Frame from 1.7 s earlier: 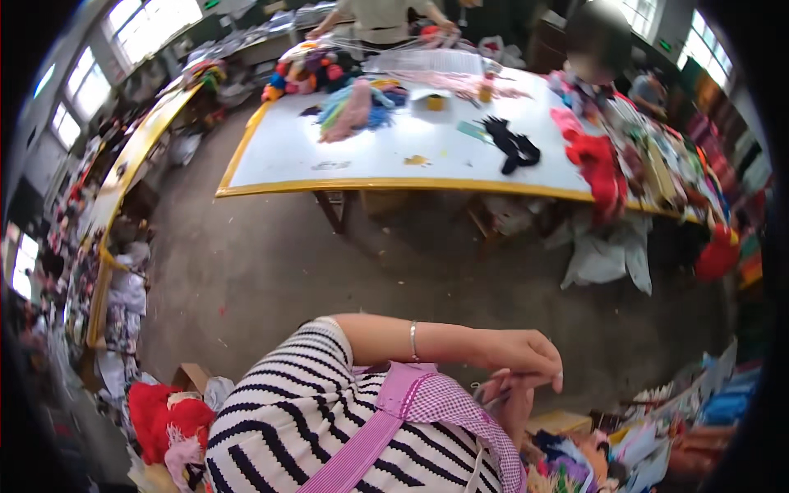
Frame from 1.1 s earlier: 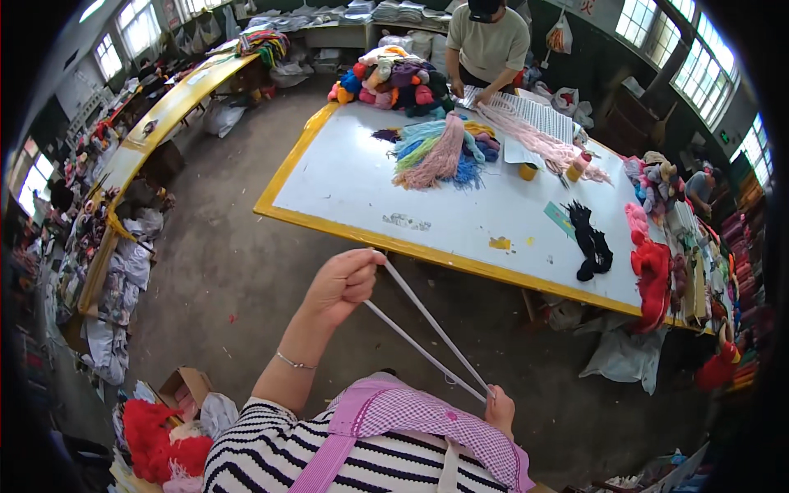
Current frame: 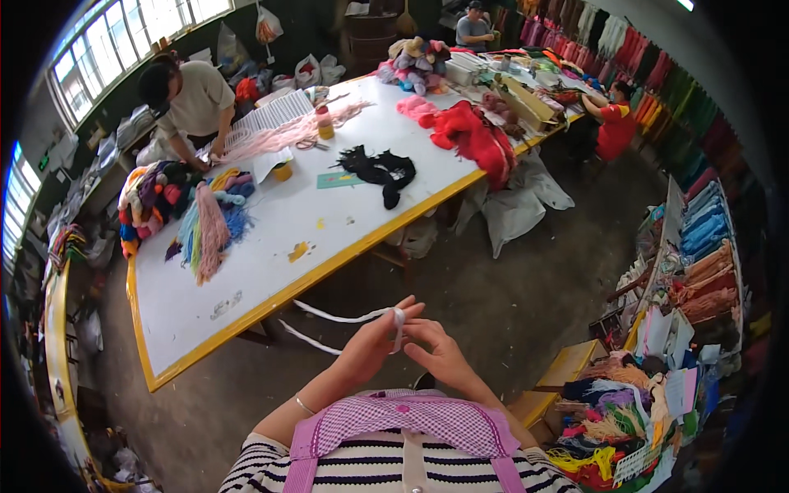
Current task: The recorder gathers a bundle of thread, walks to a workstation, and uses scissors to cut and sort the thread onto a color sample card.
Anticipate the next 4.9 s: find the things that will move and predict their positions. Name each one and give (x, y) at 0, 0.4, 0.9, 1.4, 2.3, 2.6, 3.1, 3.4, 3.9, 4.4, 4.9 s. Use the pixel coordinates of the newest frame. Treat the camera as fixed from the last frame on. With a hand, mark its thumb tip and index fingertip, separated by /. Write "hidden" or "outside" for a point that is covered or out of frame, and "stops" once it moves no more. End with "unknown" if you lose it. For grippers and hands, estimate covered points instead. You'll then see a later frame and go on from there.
thin white thread bundle: (370, 318) (470, 309) (528, 282) (559, 232) (607, 207) (627, 205) (611, 171) (603, 156) (621, 168) (626, 217) (623, 315)
left hand: (387, 315)/(408, 306) (469, 314)/(476, 306) (521, 312)/(525, 309) (516, 198)/(506, 207) (514, 167)/(505, 169) (597, 181)/(590, 197) (617, 160)/(619, 169) (613, 154)/(615, 162) (620, 158)/(622, 166) (631, 181)/(634, 188) (663, 283)/(661, 292)
right hand: (410, 347)/(406, 340) (478, 331)/(467, 337) (538, 281)/(530, 286) (612, 262)/(614, 257) (663, 224)/(662, 227) (638, 204)/(635, 205) (614, 174)/(613, 175) (616, 167)/(614, 166) (622, 174)/(617, 176) (620, 251)/(619, 250) (571, 346)/(578, 345)

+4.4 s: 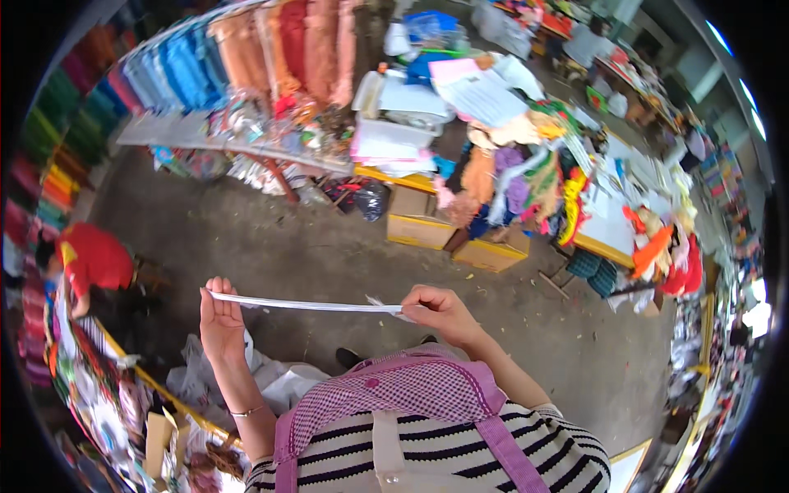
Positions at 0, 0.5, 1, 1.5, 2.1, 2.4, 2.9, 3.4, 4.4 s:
thin white thread bundle: (308, 306) (491, 265) (586, 255) (624, 278) (666, 311) (679, 295) (678, 293) (688, 297) (682, 265)
left hand: (201, 293)/(211, 281) (387, 181)/(399, 180) (536, 141)/(540, 146) (608, 168)/(610, 173) (674, 266)/(672, 271) (682, 299)/(680, 304) (681, 289)/(678, 294) (671, 267)/(666, 266) (683, 263)/(683, 261)
right hand: (409, 314)/(404, 313) (553, 325)/(550, 317) (608, 342)/(606, 339) (619, 375)/(618, 373) (647, 355)/(647, 354) (675, 305)/(675, 298) (681, 294)/(679, 295) (705, 318)/(703, 321) (688, 266)/(686, 263)

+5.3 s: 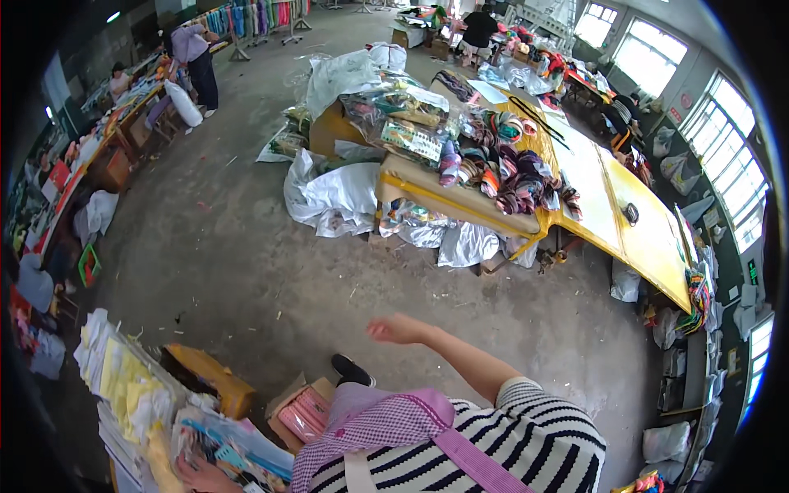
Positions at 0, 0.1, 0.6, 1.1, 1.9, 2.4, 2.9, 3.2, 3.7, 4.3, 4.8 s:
left hand: (189, 461)/(179, 456) (189, 426)/(179, 420) (182, 331)/(180, 328) (135, 311)/(134, 313) (88, 345)/(90, 346) (92, 392)/(96, 396) (60, 414)/(63, 417) (74, 423)/(78, 426) unknown
right hand: (375, 338)/(370, 333) (363, 334)/(360, 328) (395, 281)/(399, 283) (185, 199)/(186, 200) (139, 246)/(143, 244) (71, 324)/(73, 325) (81, 321)/(81, 319) (44, 372)/(45, 372) (40, 372)/(41, 371) unknown

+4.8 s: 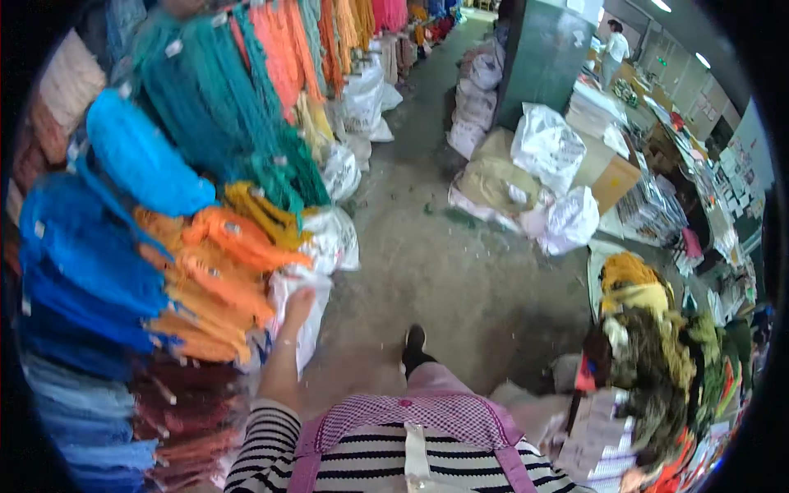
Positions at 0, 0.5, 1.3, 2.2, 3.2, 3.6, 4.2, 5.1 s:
left hand: (309, 301)/(310, 301) (329, 278)/(327, 282) (404, 81)/(404, 83) (435, 28)/(436, 28) (449, 22)/(449, 23) (447, 19)/(446, 20) (450, 14)/(450, 15) (454, 13)/(452, 14)
right hand: (507, 444)/(509, 439) (457, 194)/(455, 198) (477, 149)/(479, 154) (479, 78)/(483, 80) (479, 53)/(481, 55) (481, 33)/(483, 34) outside outside

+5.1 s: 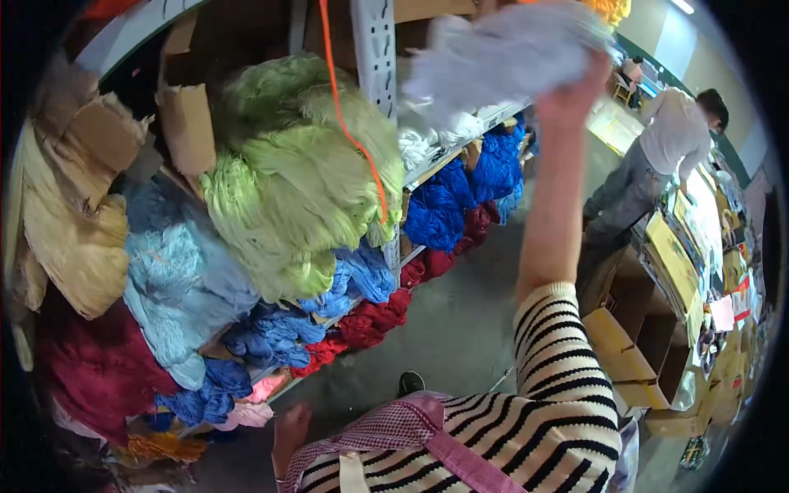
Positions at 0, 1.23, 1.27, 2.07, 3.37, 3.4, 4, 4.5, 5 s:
left hand: (309, 416)/(307, 408) outside outside unknown
right hand: (569, 46)/(566, 26) outside outside unknown

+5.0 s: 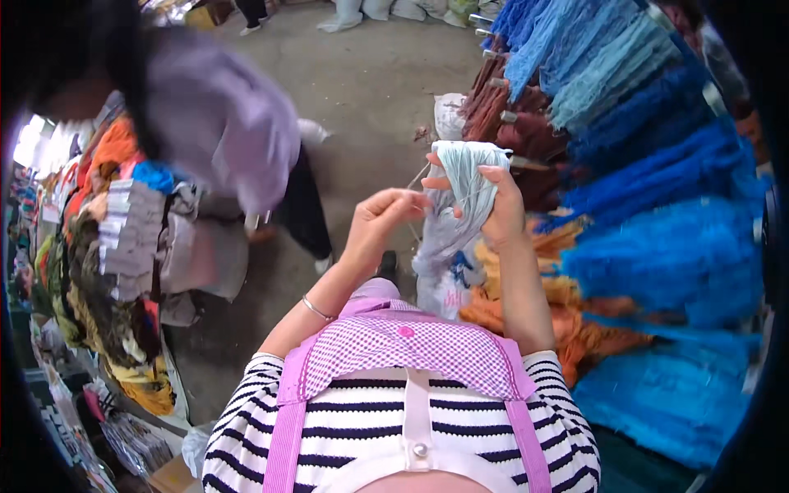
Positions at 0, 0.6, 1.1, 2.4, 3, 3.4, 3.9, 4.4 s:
large pale blue-white thread skein: (459, 203) (412, 26) outside outside (166, 11) (149, 20) (132, 27) (129, 29)
left hand: (409, 199)/(423, 201) (371, 0)/(380, 2) (353, 38)/(356, 37) outside (153, 25)/(151, 20) (125, 43)/(122, 38) (134, 22)/(130, 22) (128, 35)/(131, 34)
right hand: (488, 164)/(447, 146) (427, 30)/(420, 33) outside outside outside outside (143, 23)/(143, 18) (129, 19)/(125, 24)

